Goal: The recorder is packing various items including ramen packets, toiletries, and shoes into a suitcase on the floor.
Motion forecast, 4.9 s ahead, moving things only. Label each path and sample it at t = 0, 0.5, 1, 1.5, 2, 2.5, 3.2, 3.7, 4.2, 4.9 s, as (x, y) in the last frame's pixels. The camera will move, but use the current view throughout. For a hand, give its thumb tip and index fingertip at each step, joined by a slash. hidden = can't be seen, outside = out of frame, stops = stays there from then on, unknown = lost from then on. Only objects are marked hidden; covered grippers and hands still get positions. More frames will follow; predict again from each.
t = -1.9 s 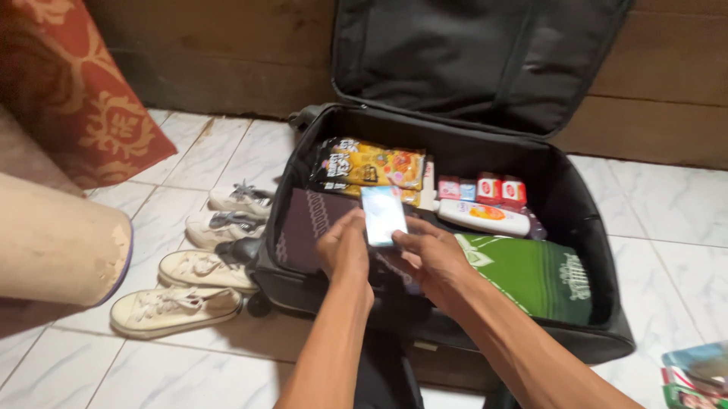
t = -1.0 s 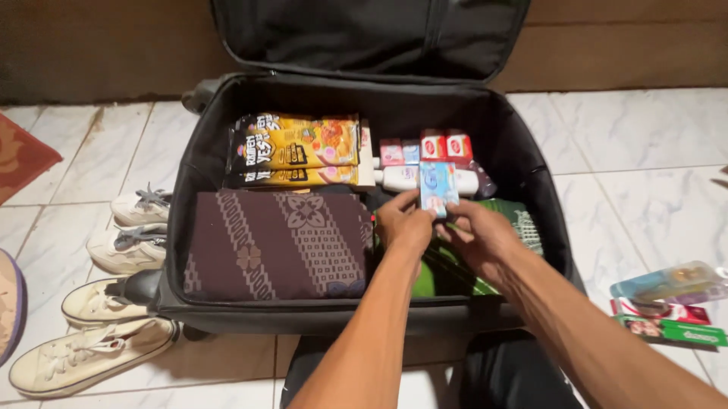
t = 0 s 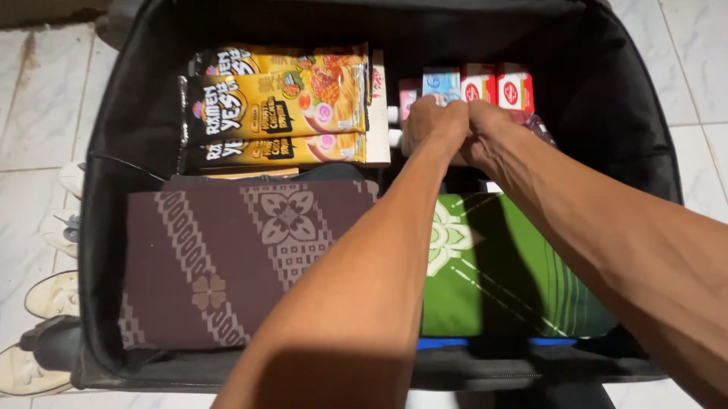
light blue Giv soap box: (441, 87) (442, 92) (453, 120) stops
left hand: (455, 108)/(447, 112) (457, 113)/(441, 105) (524, 151)/(502, 127) outside outside outside outside outside outside outside
right hand: (466, 119)/(461, 123) (480, 120)/(478, 122) (556, 155)/(546, 127) outside outside outside outside outside outside outside

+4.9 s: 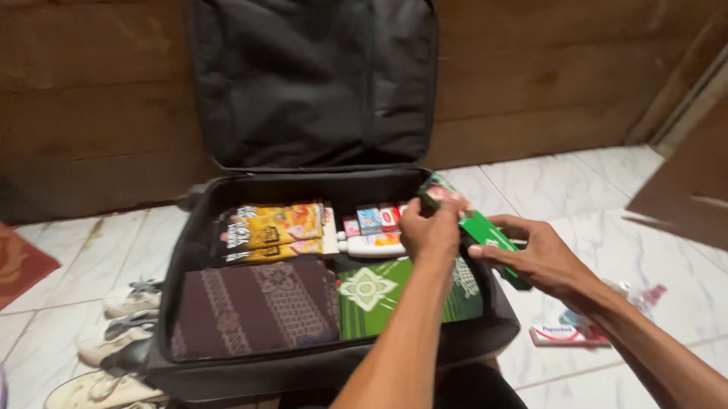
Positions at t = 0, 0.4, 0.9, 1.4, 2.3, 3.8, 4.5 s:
green Closeup toothpaste box: (475, 229) (395, 204) (367, 206) (387, 210) (383, 244) (384, 249) (384, 257)
left hand: (461, 200)/(449, 206) (313, 190)/(317, 193) (291, 210)/(296, 214) (334, 216)/(332, 216) (352, 242)/(347, 244) (349, 243)/(346, 244) (489, 268)/(478, 247)
right hand: (473, 249)/(481, 229) (456, 200)/(442, 200) (433, 192)/(418, 198) (432, 200)/(432, 199) (414, 230)/(424, 235) (408, 237)/(412, 235) (495, 237)/(493, 225)

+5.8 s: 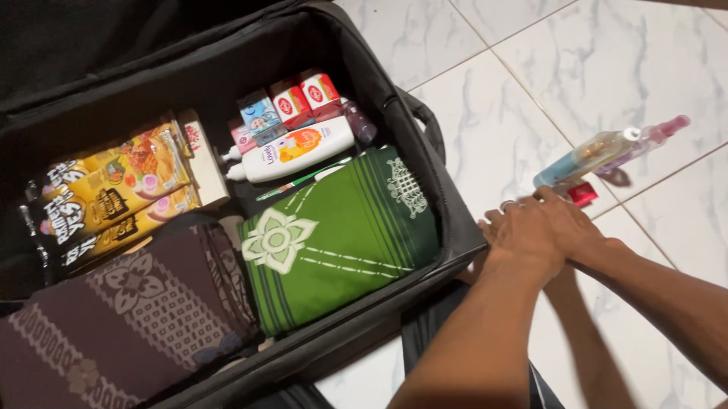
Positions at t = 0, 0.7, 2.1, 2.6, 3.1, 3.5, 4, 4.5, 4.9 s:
red and white Pepsodent toothpaste box: (557, 201) (572, 221) hidden hidden hidden hidden hidden hidden outside
left hand: (550, 253)/(517, 199) (565, 207)/(529, 183) unknown
right hand: (521, 241)/(514, 219) (562, 226)/(561, 196) unknown

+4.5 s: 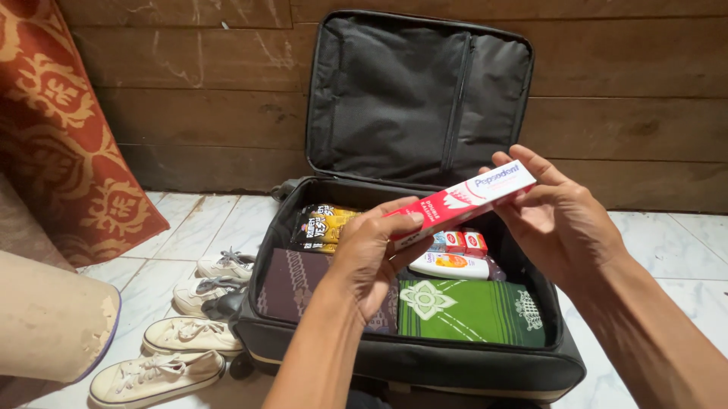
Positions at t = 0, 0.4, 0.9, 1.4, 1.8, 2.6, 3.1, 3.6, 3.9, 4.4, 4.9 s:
red and white Pepsodent toothpaste box: (457, 202) (447, 228) (385, 260) (328, 270) (391, 257) (443, 261) (441, 265) (443, 264) (443, 275) stops
left hand: (418, 219)/(423, 202) (403, 221)/(411, 227) (344, 249)/(347, 254) (284, 264)/(289, 265) (354, 251)/(356, 250) (417, 253)/(412, 258) (418, 263)/(413, 267) (420, 263)/(415, 266) (437, 288)/(424, 283) (489, 342)/(476, 335) (593, 317)/(585, 304)
right hand: (521, 199)/(516, 148) (506, 220)/(494, 222) (424, 254)/(419, 257) (365, 269)/(363, 274) (426, 259)/(426, 263) (471, 254)/(478, 257) (468, 265)/(478, 268) (473, 271)/(481, 267) (476, 279)/(481, 269) (487, 340)/(486, 328) (646, 314)/(639, 302)

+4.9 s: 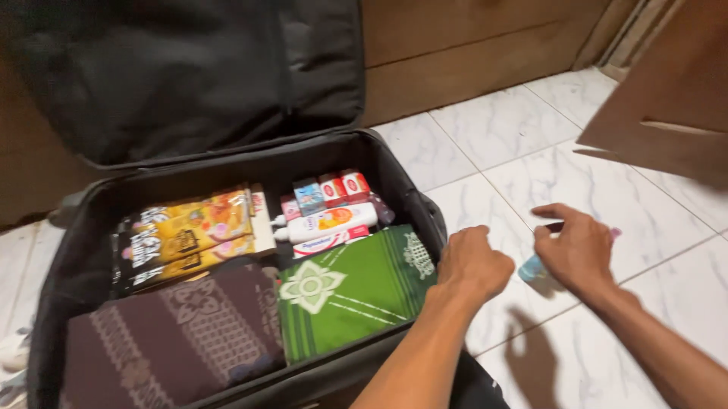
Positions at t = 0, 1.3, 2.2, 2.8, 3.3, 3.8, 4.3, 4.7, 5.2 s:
blue spray bottle: (535, 267) (489, 220) (262, 89) (220, 149) (202, 126) (199, 142) (215, 203) (96, 303) (189, 260)
left hand: (495, 258)/(485, 237) (513, 194)/(494, 183) outside outside outside (50, 190)/(92, 136) (168, 228)/(168, 182) (51, 330)/(66, 296) (169, 300)/(172, 272)
right hand: (546, 226)/(537, 211) (505, 181)/(517, 186) (239, 268)/(197, 201) outside/(114, 334) (299, 292)/(232, 231) (293, 225)/(230, 247) (209, 292)/(206, 283) (103, 350)/(100, 343) (178, 315)/(186, 299)

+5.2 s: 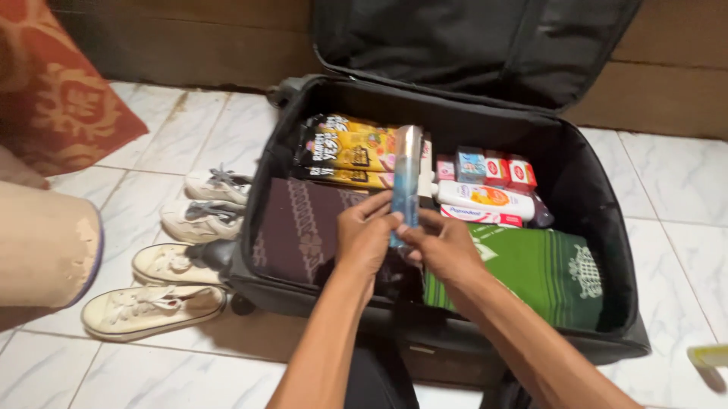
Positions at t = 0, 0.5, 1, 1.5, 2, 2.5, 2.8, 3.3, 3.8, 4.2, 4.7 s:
blue spray bottle: (406, 187) (538, 163) (555, 173) (553, 184) (550, 187) (551, 181) (555, 187) (556, 199) stops
small yellow-green bottle: (709, 357) (709, 357) (709, 357) (709, 357) (709, 357) (709, 357) (709, 357) (709, 357) (709, 357) (709, 357) outside
left hand: (398, 215)/(399, 191) (513, 232)/(502, 220) (556, 221)/(543, 205) (558, 242)/(545, 220) (556, 245)/(542, 223) (551, 246)/(541, 224) (543, 258)/(531, 224) (531, 293)/(510, 244) (629, 285)/(613, 259) outside outside
right hand: (398, 230)/(395, 219) (528, 193)/(528, 186) (552, 190)/(571, 166) (556, 216)/(576, 197) (555, 222)/(560, 189) (541, 220)/(552, 184) (542, 223)/(556, 206) (530, 243)/(536, 221) (712, 258)/(698, 243) outside outside

